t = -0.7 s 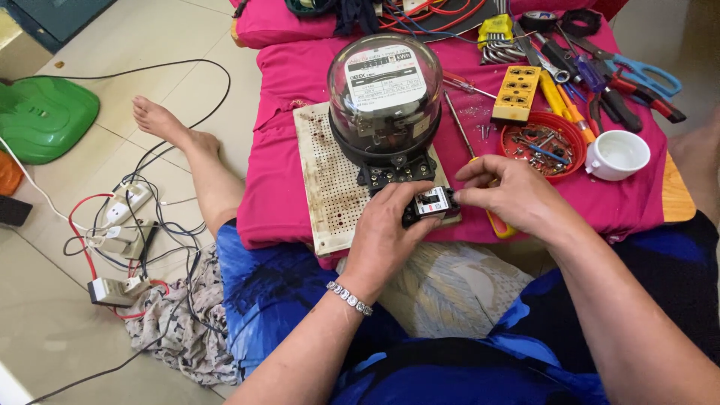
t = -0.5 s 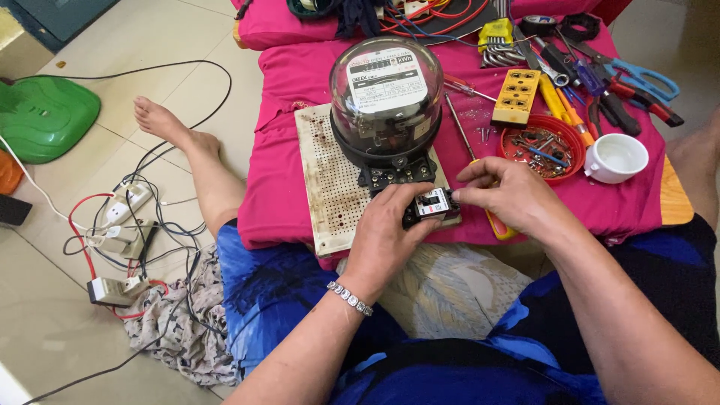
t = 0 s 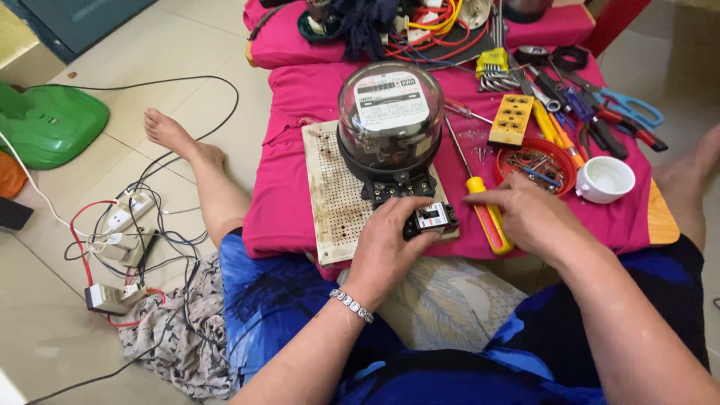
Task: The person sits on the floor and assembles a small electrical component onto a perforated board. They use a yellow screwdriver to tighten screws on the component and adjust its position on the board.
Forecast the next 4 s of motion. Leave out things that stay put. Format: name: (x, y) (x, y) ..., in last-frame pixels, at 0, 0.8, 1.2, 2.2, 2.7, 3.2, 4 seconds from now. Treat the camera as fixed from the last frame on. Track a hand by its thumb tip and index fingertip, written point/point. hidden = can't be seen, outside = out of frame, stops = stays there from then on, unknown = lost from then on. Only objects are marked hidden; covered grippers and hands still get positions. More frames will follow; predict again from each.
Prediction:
yellow and red screwdriver: (478, 191) (510, 119) (541, 79) (518, 86) (487, 95) (482, 107) (498, 98)
right hand: (515, 215)/(470, 206) (501, 145)/(497, 121) (548, 61)/(539, 58) (521, 72)/(516, 67) (476, 146)/(468, 106) (464, 159)/(447, 129) (461, 164)/(466, 157)

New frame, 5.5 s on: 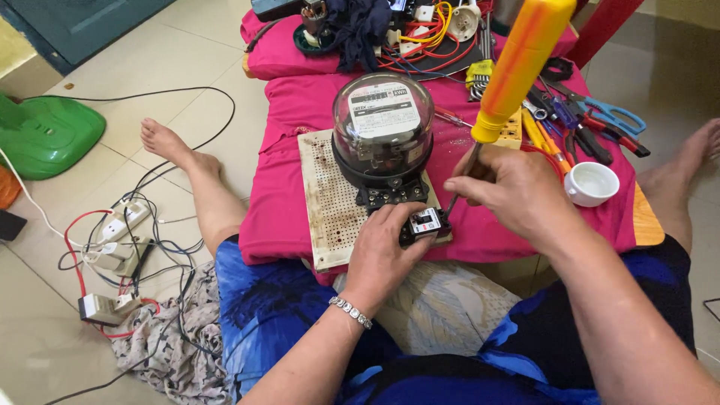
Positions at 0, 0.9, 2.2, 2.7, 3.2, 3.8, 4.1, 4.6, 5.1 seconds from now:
yellow and red screwdriver: (494, 113) (507, 118) (492, 102) (430, 100) (448, 106) (458, 101) (450, 104) (459, 101) (456, 104)
right hand: (457, 190)/(457, 181) (460, 200)/(452, 184) (453, 186)/(451, 175) (433, 186)/(439, 186) (438, 190)/(447, 188) (442, 187)/(445, 181) (441, 188)/(446, 186) stops

